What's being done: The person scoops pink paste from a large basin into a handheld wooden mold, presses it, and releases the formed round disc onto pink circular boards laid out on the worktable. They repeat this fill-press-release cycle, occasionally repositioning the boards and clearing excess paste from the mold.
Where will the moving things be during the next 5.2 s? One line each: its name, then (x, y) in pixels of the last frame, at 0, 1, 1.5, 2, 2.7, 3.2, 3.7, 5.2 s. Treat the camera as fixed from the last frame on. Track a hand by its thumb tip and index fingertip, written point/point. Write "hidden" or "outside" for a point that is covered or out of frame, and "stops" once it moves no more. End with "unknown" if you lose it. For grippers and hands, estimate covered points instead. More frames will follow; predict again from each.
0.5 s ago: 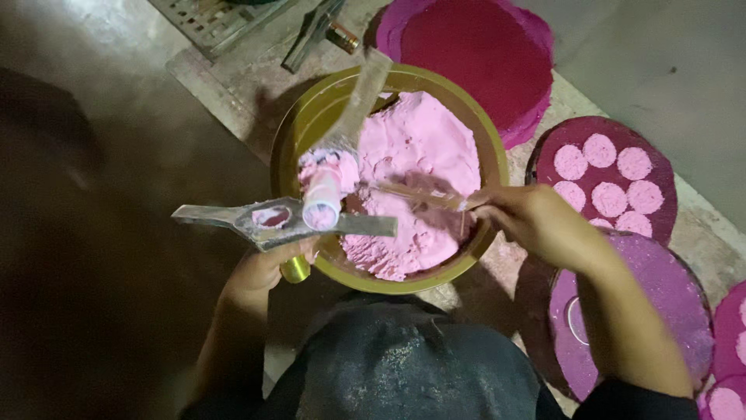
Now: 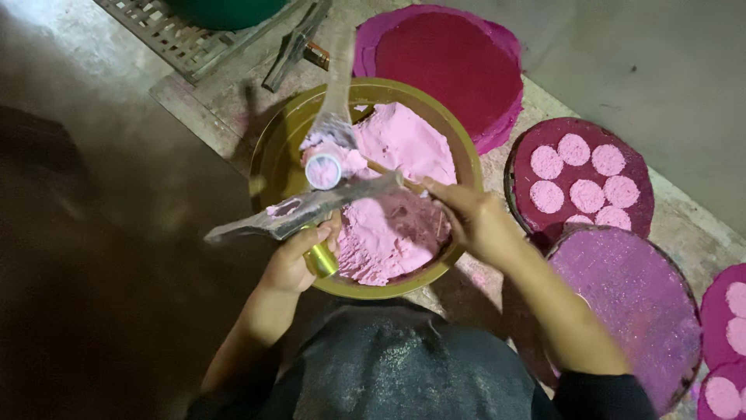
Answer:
wooden press mold with brass cylinder: (297, 213) (349, 207) (266, 218) (290, 229) (296, 208) (281, 221) (277, 222) (312, 193)
wooden plunger with white piston: (332, 131) (360, 129) (302, 140) (310, 157) (300, 144) (266, 156) (266, 157) (320, 119)
thin flat spatula: (408, 183) (421, 174) (416, 206) (441, 221) (420, 190) (369, 223) (408, 286) (348, 175)
left hand: (322, 230)/(334, 210) (377, 218)/(360, 171) (312, 232)/(307, 215) (329, 230)/(291, 164) (323, 208)/(282, 161) (305, 213)/(267, 189) (302, 208)/(287, 195) (333, 181)/(323, 155)
right hand: (441, 209)/(422, 182) (452, 205)/(445, 176) (440, 237)/(416, 209) (507, 253)/(481, 212) (467, 224)/(448, 191) (412, 237)/(381, 216) (439, 311)/(402, 279) (407, 223)/(386, 183)

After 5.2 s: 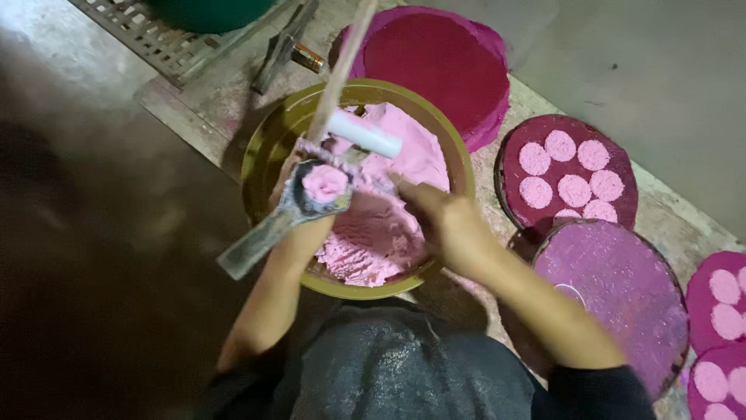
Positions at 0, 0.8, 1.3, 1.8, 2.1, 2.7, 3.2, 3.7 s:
wooden press mold with brass cylinder: (317, 190) (246, 144) (450, 271) (560, 362) (626, 345) (630, 364) (594, 339) (597, 319)
wooden plunger with white piston: (324, 119) (250, 79) (637, 260) outside (707, 385) (684, 370) (625, 336) (632, 328)
thin flat spatula: (356, 170) (335, 221) (354, 245) (373, 270) stops
left hand: (337, 178)/(327, 154) (284, 153)/(281, 151) (490, 311)/(491, 286) (587, 415)/(597, 392) (620, 384)/(629, 372) (601, 266)/(622, 262) (550, 231)/(567, 241) (582, 223)/(595, 235)
right hand: (411, 215)/(390, 177) (389, 249)/(361, 214) (628, 284)/(660, 198) outside outside/(667, 404) (721, 416)/(651, 416) (660, 372)/(620, 408) (655, 364)/(627, 377)

